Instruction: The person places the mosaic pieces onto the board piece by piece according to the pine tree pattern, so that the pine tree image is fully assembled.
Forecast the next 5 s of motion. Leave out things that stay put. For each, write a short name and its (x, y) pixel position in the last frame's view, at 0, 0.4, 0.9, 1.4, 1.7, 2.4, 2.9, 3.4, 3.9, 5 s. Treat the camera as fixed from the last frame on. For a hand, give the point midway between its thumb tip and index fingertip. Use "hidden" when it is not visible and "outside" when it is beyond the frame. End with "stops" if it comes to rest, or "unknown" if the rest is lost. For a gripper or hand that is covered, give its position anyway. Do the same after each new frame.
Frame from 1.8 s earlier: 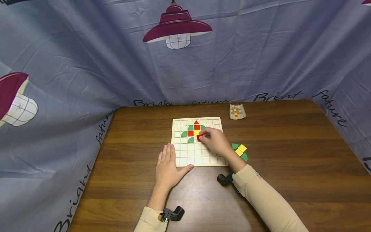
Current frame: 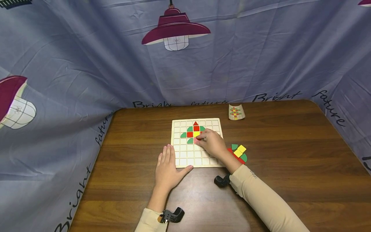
green quarter-circle tile: (234, 147) (234, 147) (234, 147) (234, 147) (234, 146) (235, 144) (236, 141) (229, 136) (209, 134) (204, 136)
right hand: (199, 141) (199, 142) (214, 141) (242, 141) (239, 144) (238, 142) (238, 142) (231, 137) (211, 135) (205, 137)

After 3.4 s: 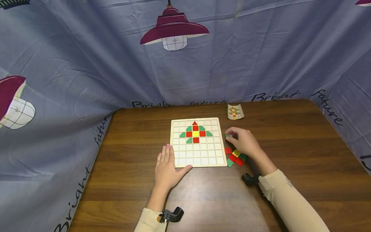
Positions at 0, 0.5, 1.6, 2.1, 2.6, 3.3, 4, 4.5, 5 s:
green quarter-circle tile: (228, 136) (208, 133) (203, 136) stops
right hand: (230, 137) (210, 134) (204, 137) (204, 137) (204, 138) (206, 140) (246, 141) (248, 153) (248, 155)

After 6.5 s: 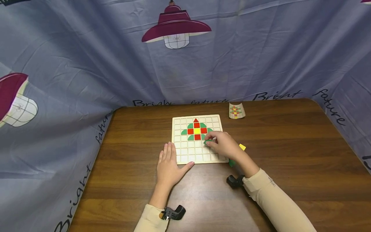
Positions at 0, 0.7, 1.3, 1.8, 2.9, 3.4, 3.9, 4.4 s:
green quarter-circle tile: (207, 142) (185, 144) stops
right hand: (209, 143) (186, 145) (185, 146) (186, 145) (187, 146) (190, 145) (213, 143) (235, 145)

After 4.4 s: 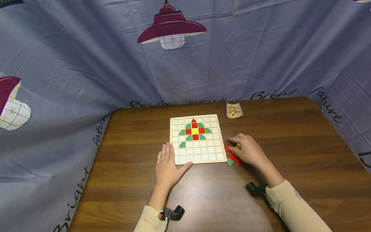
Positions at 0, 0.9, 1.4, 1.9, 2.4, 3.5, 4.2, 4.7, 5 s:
red square tile: (228, 148) (229, 146) (213, 141) (191, 143) (189, 144) stops
right hand: (233, 144) (231, 146) (216, 141) (194, 142) (192, 144) (190, 144) (192, 146) (203, 141) (225, 138)

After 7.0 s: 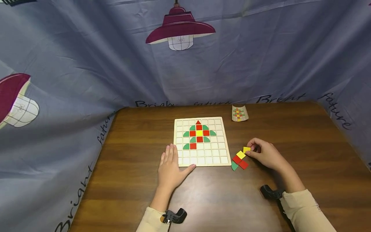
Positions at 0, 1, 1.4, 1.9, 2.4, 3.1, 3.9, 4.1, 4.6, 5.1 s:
yellow square tile: (247, 150) (214, 144) (201, 145) stops
right hand: (252, 151) (218, 145) (204, 146) (203, 146) (203, 147) (203, 148) (211, 145) (223, 145) (247, 158) (248, 165)

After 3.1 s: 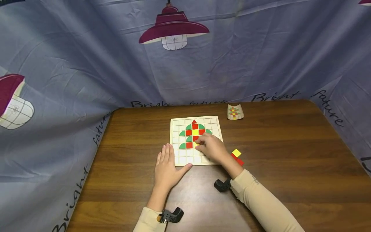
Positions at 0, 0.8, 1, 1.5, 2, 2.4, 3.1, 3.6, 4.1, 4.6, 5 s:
red square tile: (240, 162) (240, 162) (240, 162) (240, 162) (240, 162) (241, 159) (240, 154) (223, 148) (207, 145) (204, 144) (203, 143)
right hand: (199, 147) (206, 144) (219, 144) (243, 156) (243, 163) (245, 160) (244, 156) (226, 149) (210, 145) (208, 145) (207, 144)

